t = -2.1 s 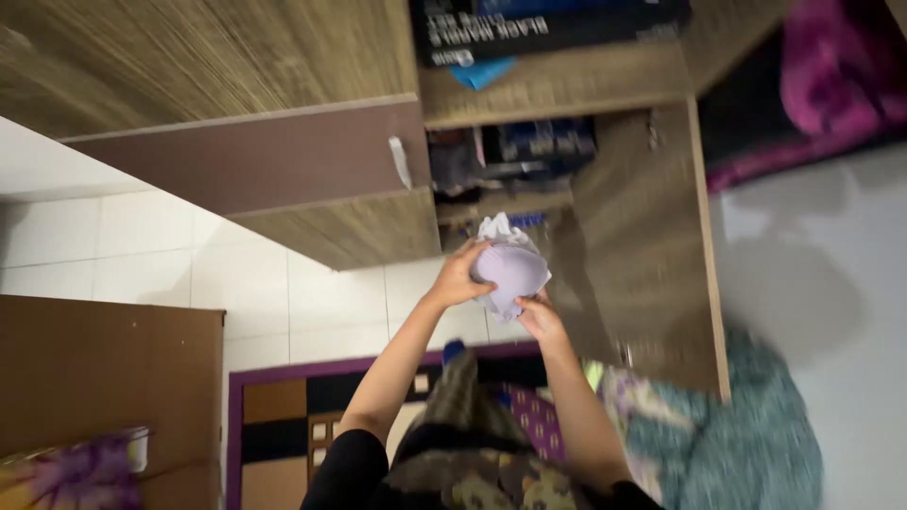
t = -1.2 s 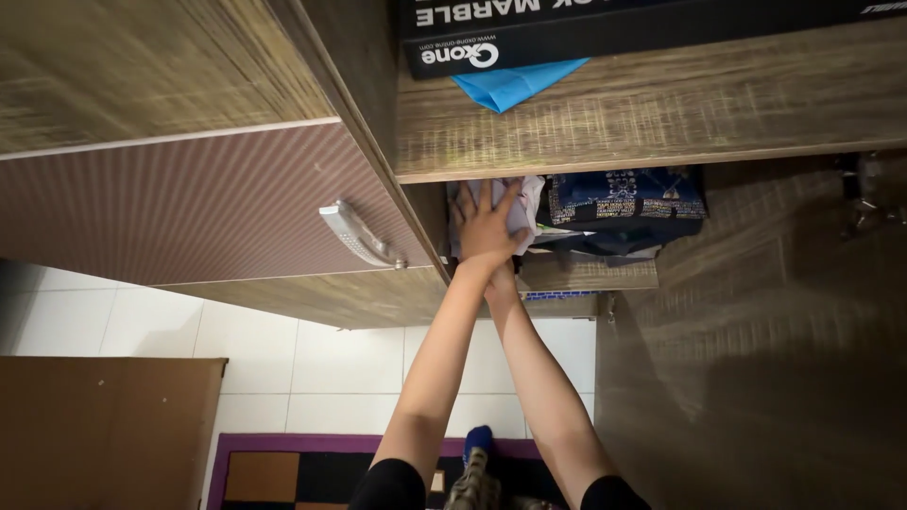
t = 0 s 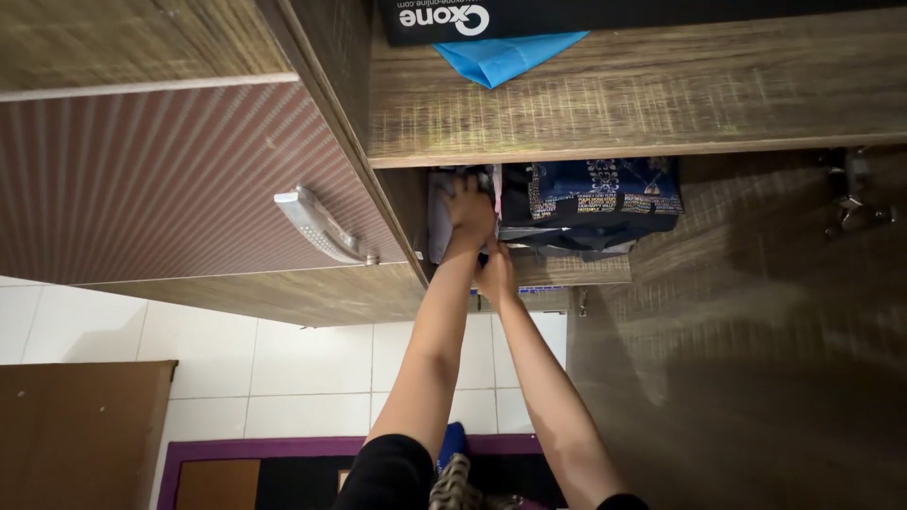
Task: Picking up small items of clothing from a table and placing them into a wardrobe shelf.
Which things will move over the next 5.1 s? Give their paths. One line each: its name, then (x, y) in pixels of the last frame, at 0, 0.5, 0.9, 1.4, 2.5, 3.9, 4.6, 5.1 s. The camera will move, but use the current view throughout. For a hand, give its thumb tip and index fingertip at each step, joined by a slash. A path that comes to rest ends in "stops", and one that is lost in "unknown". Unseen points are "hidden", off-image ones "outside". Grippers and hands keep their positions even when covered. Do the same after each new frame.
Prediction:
folded lavender bra: (453, 220) (466, 205) (463, 199) (460, 197) (381, 416) hidden hidden hidden
left hand: (489, 219)/(482, 198) (482, 211)/(465, 181) (478, 229)/(458, 194) (476, 224)/(459, 186) outside outside outside outside
right hand: (469, 257)/(488, 227) (474, 265)/(489, 225) (483, 249)/(481, 210) (473, 242)/(483, 203) outside outside outside outside

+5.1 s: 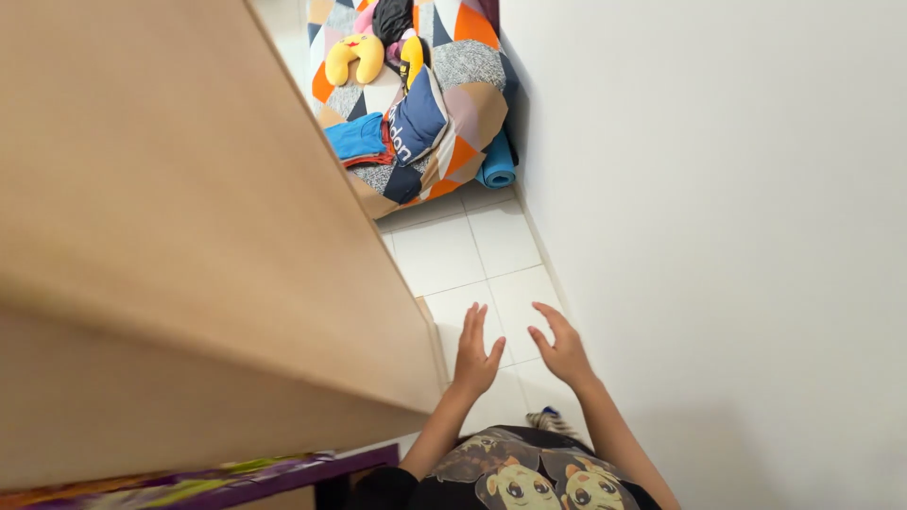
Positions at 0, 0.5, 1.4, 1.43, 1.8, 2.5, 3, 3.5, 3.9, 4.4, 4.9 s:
left hand: (502, 340)/(483, 307) (482, 246)/(457, 228) (347, 126)/(324, 125) (341, 127)/(318, 126) (247, 144)/(226, 149) (111, 81)/(93, 79) (49, 65)/(35, 66) outside outside outside outside
right hand: (531, 328)/(536, 305) (494, 222)/(489, 204) (342, 112)/(329, 104) (334, 112)/(321, 105) (241, 119)/(227, 114) (103, 63)/(95, 58) (34, 37)/(26, 33) outside outside outside outside

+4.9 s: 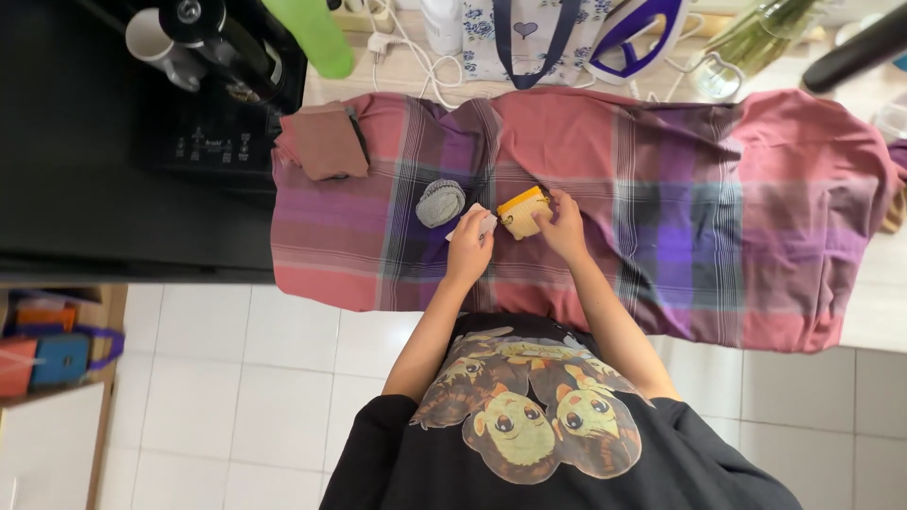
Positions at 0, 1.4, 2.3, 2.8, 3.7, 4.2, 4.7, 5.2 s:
folded pale pink underwear: (476, 221) (429, 303) outside outside outside outside outside outside
folded yellow underwear: (524, 213) (472, 261) outside outside outside outside outside outside
left hand: (489, 232)/(485, 211) (418, 313)/(417, 295) outside outside outside outside outside outside
right hand: (534, 214)/(552, 189) (472, 255)/(466, 234) outside outside outside outside outside outside

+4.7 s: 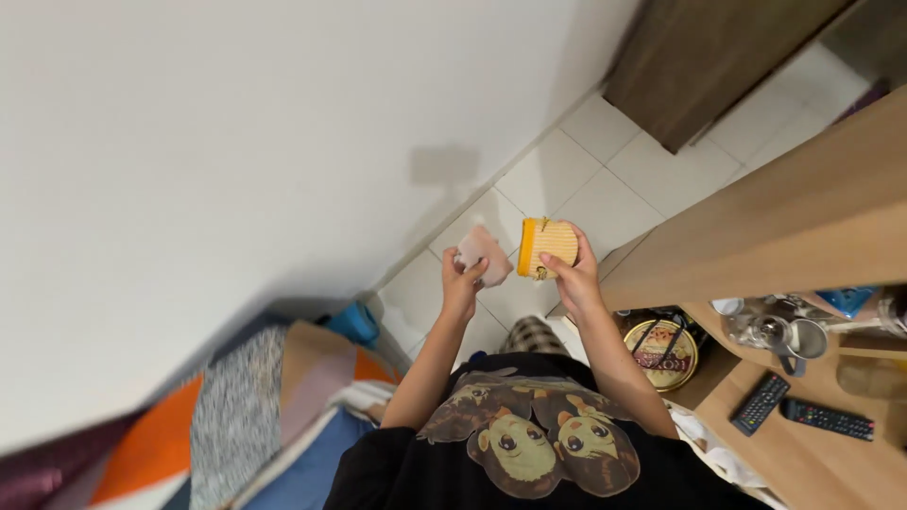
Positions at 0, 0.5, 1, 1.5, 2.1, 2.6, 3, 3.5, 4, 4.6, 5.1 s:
folded pale pink underwear: (483, 256) (588, 56) outside outside outside outside outside outside outside outside outside
folded yellow underwear: (547, 248) (647, 43) outside outside outside outside outside outside outside outside outside
left hand: (484, 260)/(466, 250) (589, 53)/(579, 37) outside outside outside outside outside outside outside outside outside
right hand: (544, 256)/(560, 223) (659, 40)/(662, 31) outside/(796, 4) outside outside outside outside outside outside outside outside

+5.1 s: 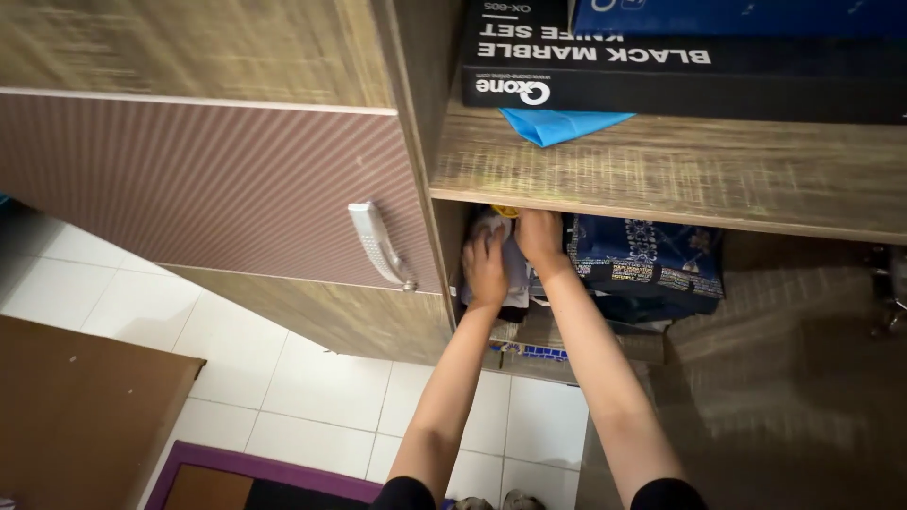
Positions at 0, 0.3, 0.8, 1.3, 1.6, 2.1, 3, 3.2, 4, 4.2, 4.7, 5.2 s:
left hand: (498, 252)/(500, 225) (498, 220)/(491, 196) (497, 234)/(492, 204) (504, 267)/(494, 231) (485, 340)/(470, 295) outside outside outside outside outside outside outside
right hand: (521, 216)/(517, 201) (529, 204)/(532, 188) (510, 225)/(527, 188) (521, 226)/(526, 201) (499, 298)/(498, 274) outside outside outside outside outside outside outside

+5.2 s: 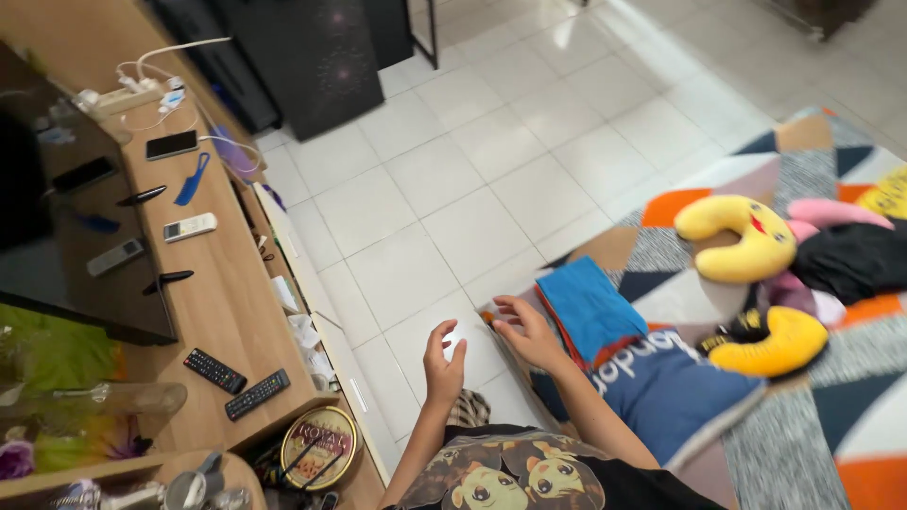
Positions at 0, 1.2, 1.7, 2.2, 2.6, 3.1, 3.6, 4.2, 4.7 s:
left hand: (463, 342)/(454, 323) outside outside outside outside outside outside outside outside
right hand: (496, 324)/(497, 300) outside outside outside outside outside outside outside outside

